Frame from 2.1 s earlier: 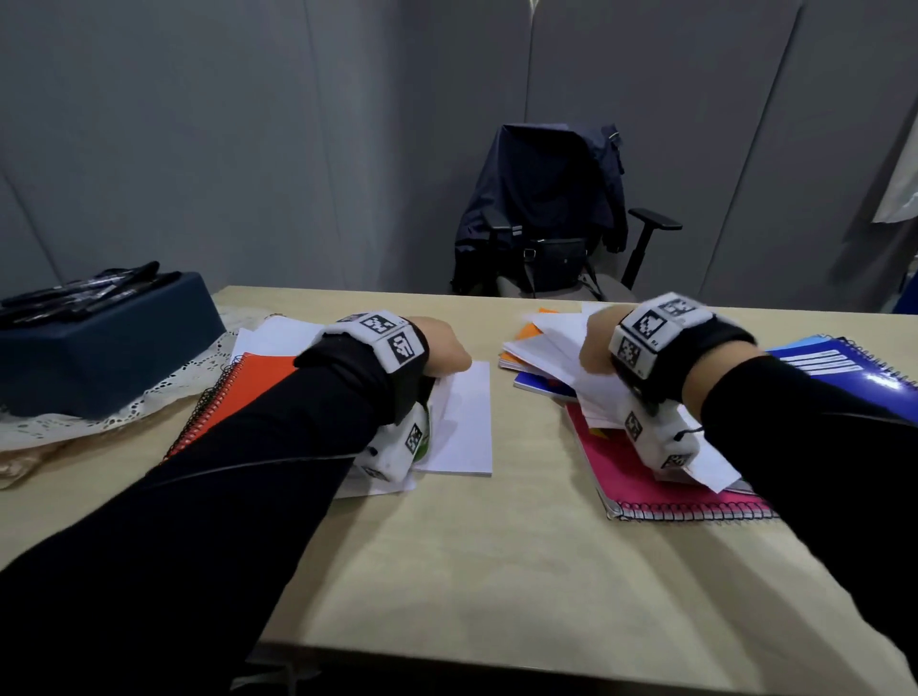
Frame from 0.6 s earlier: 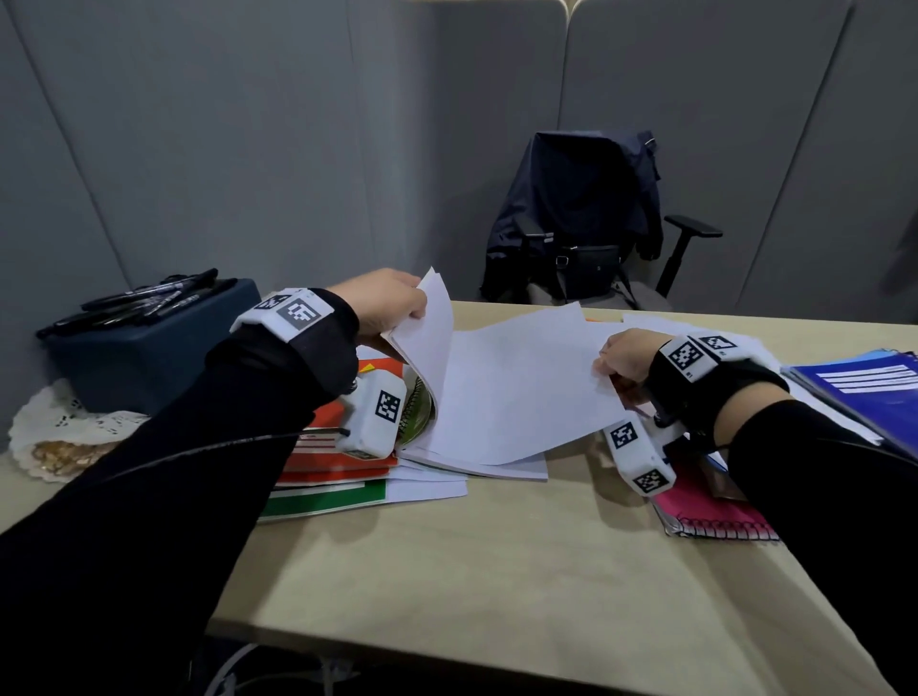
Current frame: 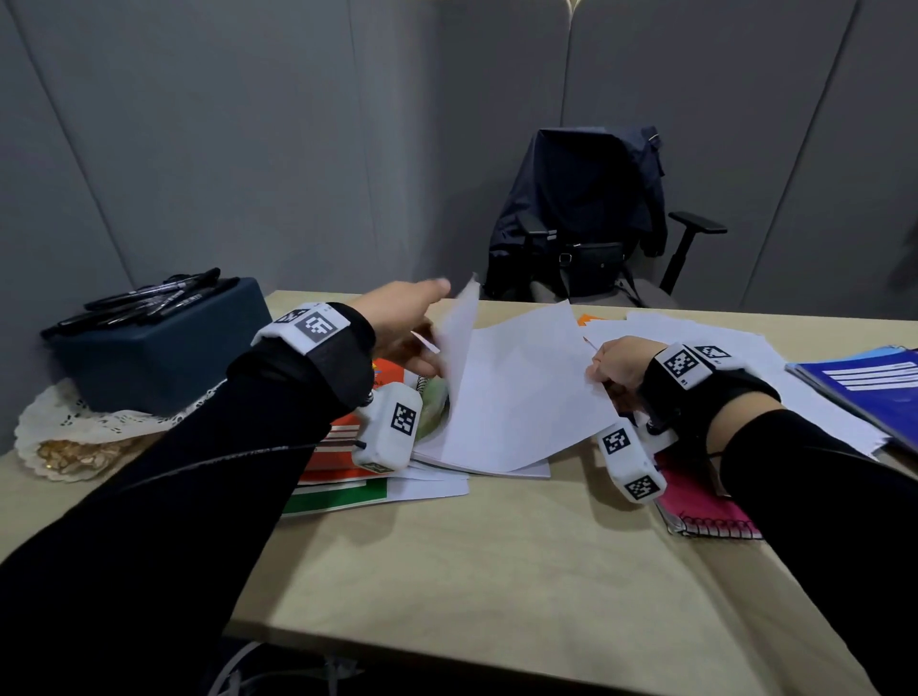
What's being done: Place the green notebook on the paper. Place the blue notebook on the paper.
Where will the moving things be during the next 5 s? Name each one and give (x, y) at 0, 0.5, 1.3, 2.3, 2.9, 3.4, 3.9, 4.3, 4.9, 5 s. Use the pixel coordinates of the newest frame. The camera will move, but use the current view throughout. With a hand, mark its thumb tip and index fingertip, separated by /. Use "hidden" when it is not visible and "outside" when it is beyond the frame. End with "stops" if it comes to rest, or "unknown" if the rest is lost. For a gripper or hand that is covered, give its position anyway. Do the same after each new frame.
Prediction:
green spiral notebook: (433, 399) (479, 414) (515, 418) (362, 390) stops
white paper sheet: (525, 387) (552, 367) (557, 348) (373, 328) stops
dark blue spiral notebook: (875, 390) (875, 390) (875, 390) (875, 390) (875, 390) (875, 390) outside outside (859, 238) (765, 251)
light blue spiral notebook: (881, 352) (881, 352) (881, 352) (881, 352) (881, 352) (881, 352) (881, 352) (882, 343) (750, 239) (681, 271)
green spiral notebook: hidden hidden hidden hidden hidden hidden hidden hidden (723, 234) (657, 264)
left hand: (450, 287)/(448, 301) (431, 375)/(417, 381) (453, 399)/(440, 390) (409, 317)/(382, 328) (610, 338)/(593, 352) (646, 350)/(628, 363) (659, 353)/(643, 366) (666, 359)/(648, 373) (614, 302)/(596, 318) (562, 297)/(549, 314)
right hand: (592, 379)/(593, 374) (583, 387)/(584, 389) (597, 384)/(600, 380) (561, 334)/(574, 316) (708, 371)/(746, 353) (901, 386)/outside outside outside (882, 175)/(847, 170) (775, 178)/(736, 190)

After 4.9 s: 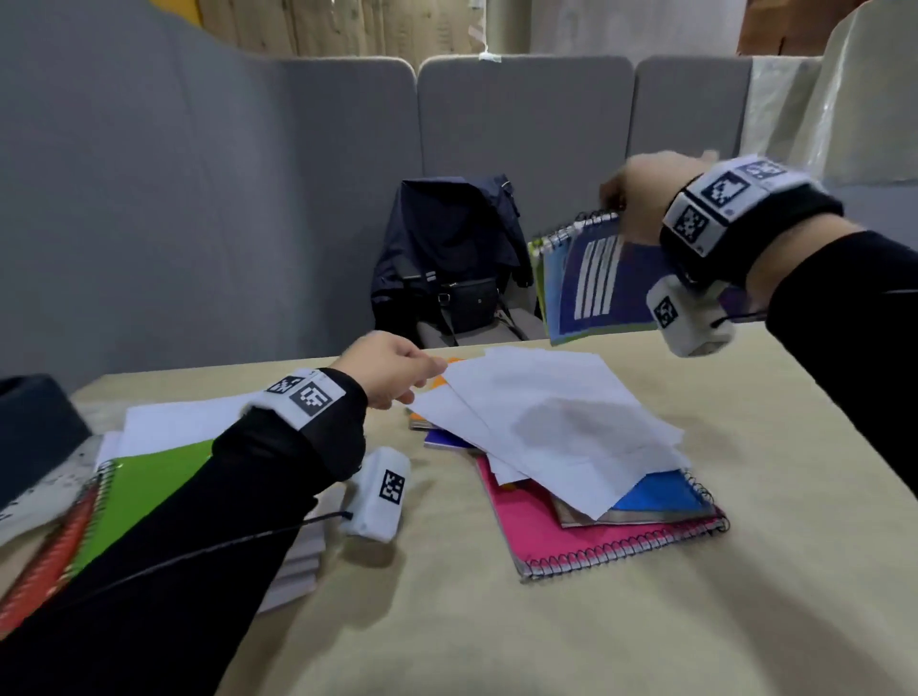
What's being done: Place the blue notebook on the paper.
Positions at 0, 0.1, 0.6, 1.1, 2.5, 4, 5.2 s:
dark blue spiral notebook: (624, 280) (556, 298) (321, 429) (326, 450) (411, 422) (409, 435) (412, 434)
light blue spiral notebook: (554, 284) (500, 319) (323, 500) (424, 466) stops
green spiral notebook: (536, 280) (482, 313) (339, 516) (400, 487) stops
left hand: (446, 355)/(436, 371) (396, 357)/(389, 374) (160, 426)/(164, 446) (234, 438)/(215, 465) (437, 411)/(402, 419) (400, 400)/(403, 391) (392, 404)/(396, 404)
right hand: (633, 226)/(611, 223) (556, 234)/(530, 244) (235, 416)/(244, 417) (342, 403)/(316, 380) (506, 418)/(516, 411) (463, 459)/(489, 404) (469, 458)/(494, 407)

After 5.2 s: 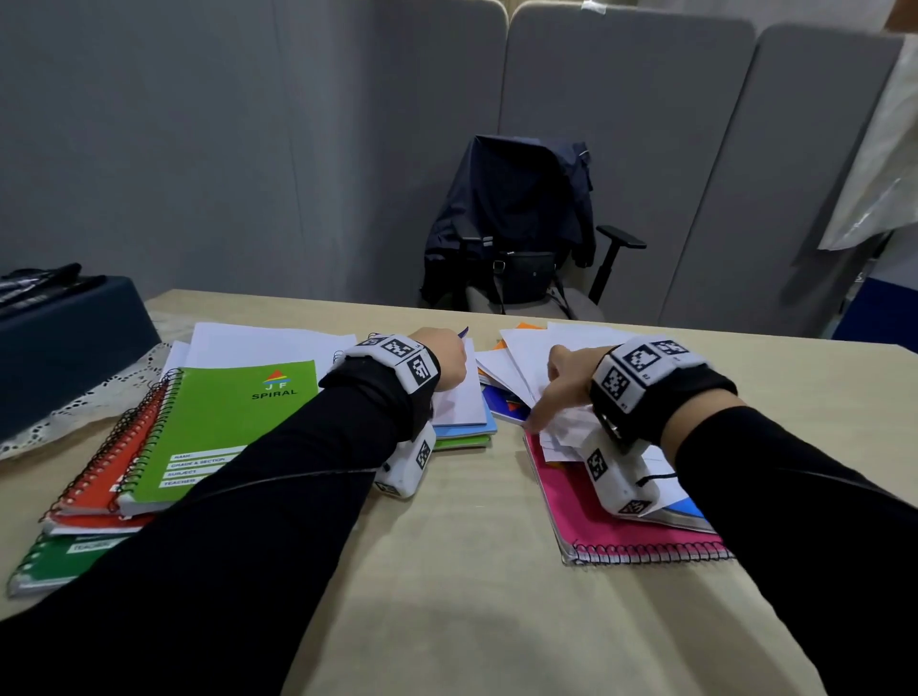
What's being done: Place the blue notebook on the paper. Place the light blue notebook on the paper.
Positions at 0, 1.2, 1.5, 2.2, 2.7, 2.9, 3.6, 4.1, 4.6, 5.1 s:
dark blue spiral notebook: (462, 395) (380, 352) (392, 354) (425, 372) (390, 358) (306, 340) (267, 398) (205, 397) stops
light blue spiral notebook: (468, 428) (468, 428) (468, 428) (468, 428) (468, 428) (468, 428) (468, 428) (468, 428) (423, 387) (428, 389)
white paper sheet: (581, 359) (485, 349) (472, 335) (477, 335) (433, 330) (352, 320) (335, 365) (338, 342) stops
left hand: (450, 361)/(452, 362) (378, 285)/(389, 261) (390, 307)/(399, 290) (372, 356)/(359, 367) (333, 371)/(327, 363) (244, 361)/(245, 351) (284, 408)/(275, 402) (309, 405)/(256, 422) (388, 360)/(368, 374) (380, 351)/(341, 384)
right hand: (523, 430)/(554, 382) (568, 351)/(556, 331) (552, 356)/(543, 324) (509, 367)/(512, 337) (469, 346)/(483, 327) (452, 328)/(469, 333) (509, 349)/(517, 352) (486, 359)/(490, 369) (463, 397)/(487, 386) (470, 391)/(488, 376)

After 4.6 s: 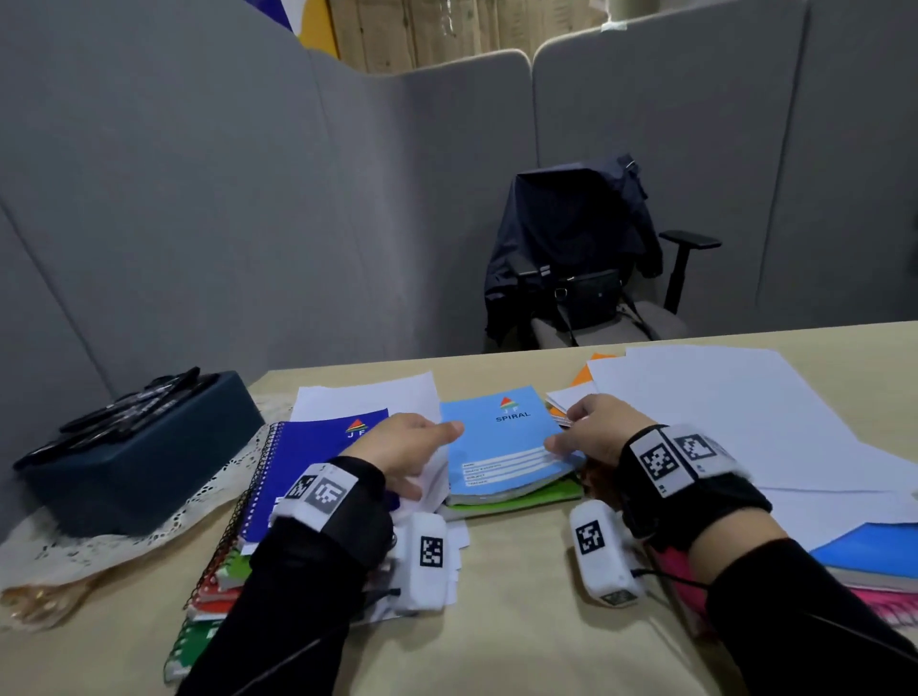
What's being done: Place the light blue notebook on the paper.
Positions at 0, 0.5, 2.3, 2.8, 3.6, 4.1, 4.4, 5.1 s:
light blue spiral notebook: (502, 439) (504, 440) (568, 471) (564, 462) (561, 459) (563, 462) (533, 434) (468, 451)
white paper sheet: hidden hidden (669, 385) (670, 390) (671, 399) (671, 403) (611, 279) (553, 414)
left hand: (464, 421)/(447, 435) (455, 411)/(423, 448) (583, 447)/(549, 440) (583, 445)/(548, 444) (572, 434)/(544, 436) (571, 421)/(549, 433) (519, 389)/(510, 413) (450, 361)/(448, 382)
right hand: (545, 448)/(569, 432) (551, 440)/(568, 420) (659, 460)/(654, 458) unknown

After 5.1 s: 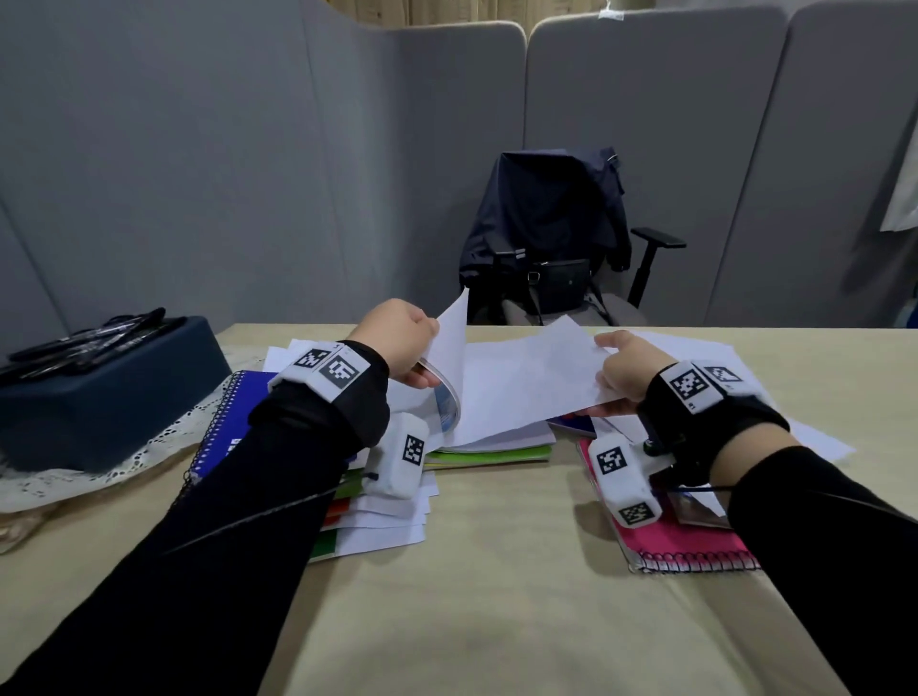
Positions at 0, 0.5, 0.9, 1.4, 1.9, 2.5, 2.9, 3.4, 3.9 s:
light blue spiral notebook: (446, 402) (450, 401) (457, 404) (473, 408) (473, 408) (437, 400) (473, 335) (253, 368) (288, 414)
white paper sheet: (524, 380) (516, 372) (518, 370) (525, 353) (525, 353) (468, 348) (441, 307) (225, 321) (357, 371)
stack of loose white papers: (710, 376) (710, 376) (710, 376) (710, 376) (710, 376) (710, 376) (710, 376) (710, 376) (622, 416)
left hand: (432, 320)/(429, 339) (441, 320)/(439, 342) (454, 327)/(452, 350) (475, 366)/(467, 395) (352, 397)/(346, 414) (347, 411)/(340, 416) (349, 409)/(343, 416) (272, 386)/(275, 388) (307, 346)/(286, 347)
right hand: (607, 378)/(592, 343) (585, 376)/(562, 339) (583, 377)/(558, 341) (536, 380)/(532, 345) (454, 405)/(445, 408) (411, 462)/(418, 427) (477, 311)/(478, 285) (264, 428)/(289, 380) (559, 385)/(573, 363)

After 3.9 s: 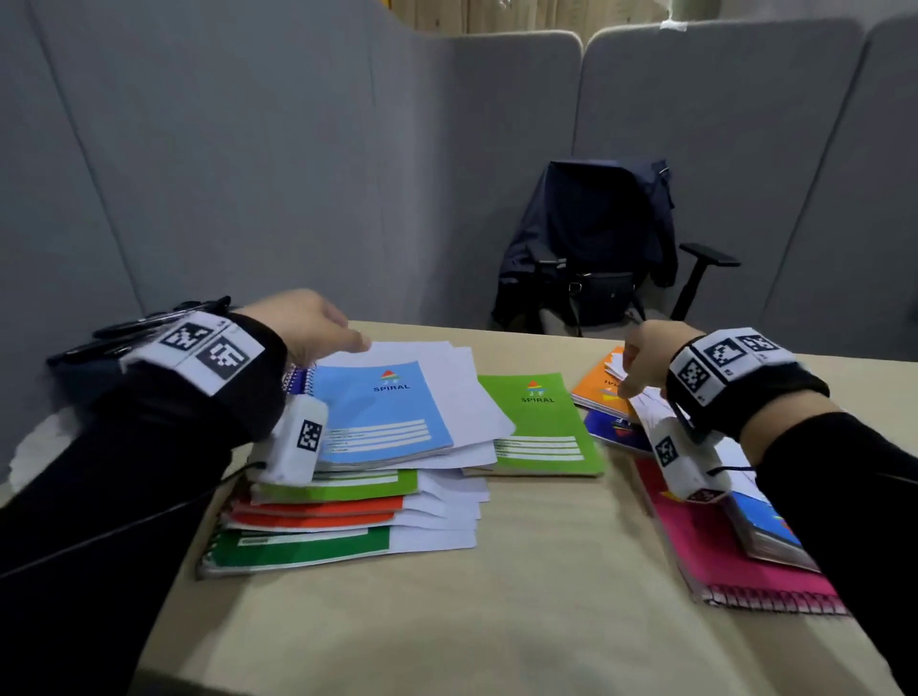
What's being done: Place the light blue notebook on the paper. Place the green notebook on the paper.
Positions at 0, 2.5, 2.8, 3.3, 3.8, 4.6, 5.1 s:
green spiral notebook: (535, 423) (592, 419) (571, 426) (592, 428) (596, 427) (585, 423) (585, 421)
stack of loose white papers: (703, 438) outside outside (876, 386) (857, 395) (841, 399) (821, 402)
left hand: (369, 342)/(347, 341) (508, 398)/(469, 402) (578, 372)/(541, 375) (643, 441)/(591, 420) (651, 449)/(592, 426) (613, 418)/(572, 419) (614, 415)/(569, 419)
right hand: (615, 400)/(630, 378) (613, 445)/(645, 445) (653, 391)/(693, 384) (755, 446)/(802, 436) (797, 429)/(814, 428) (812, 454)/(837, 448) (787, 423)/(831, 428)

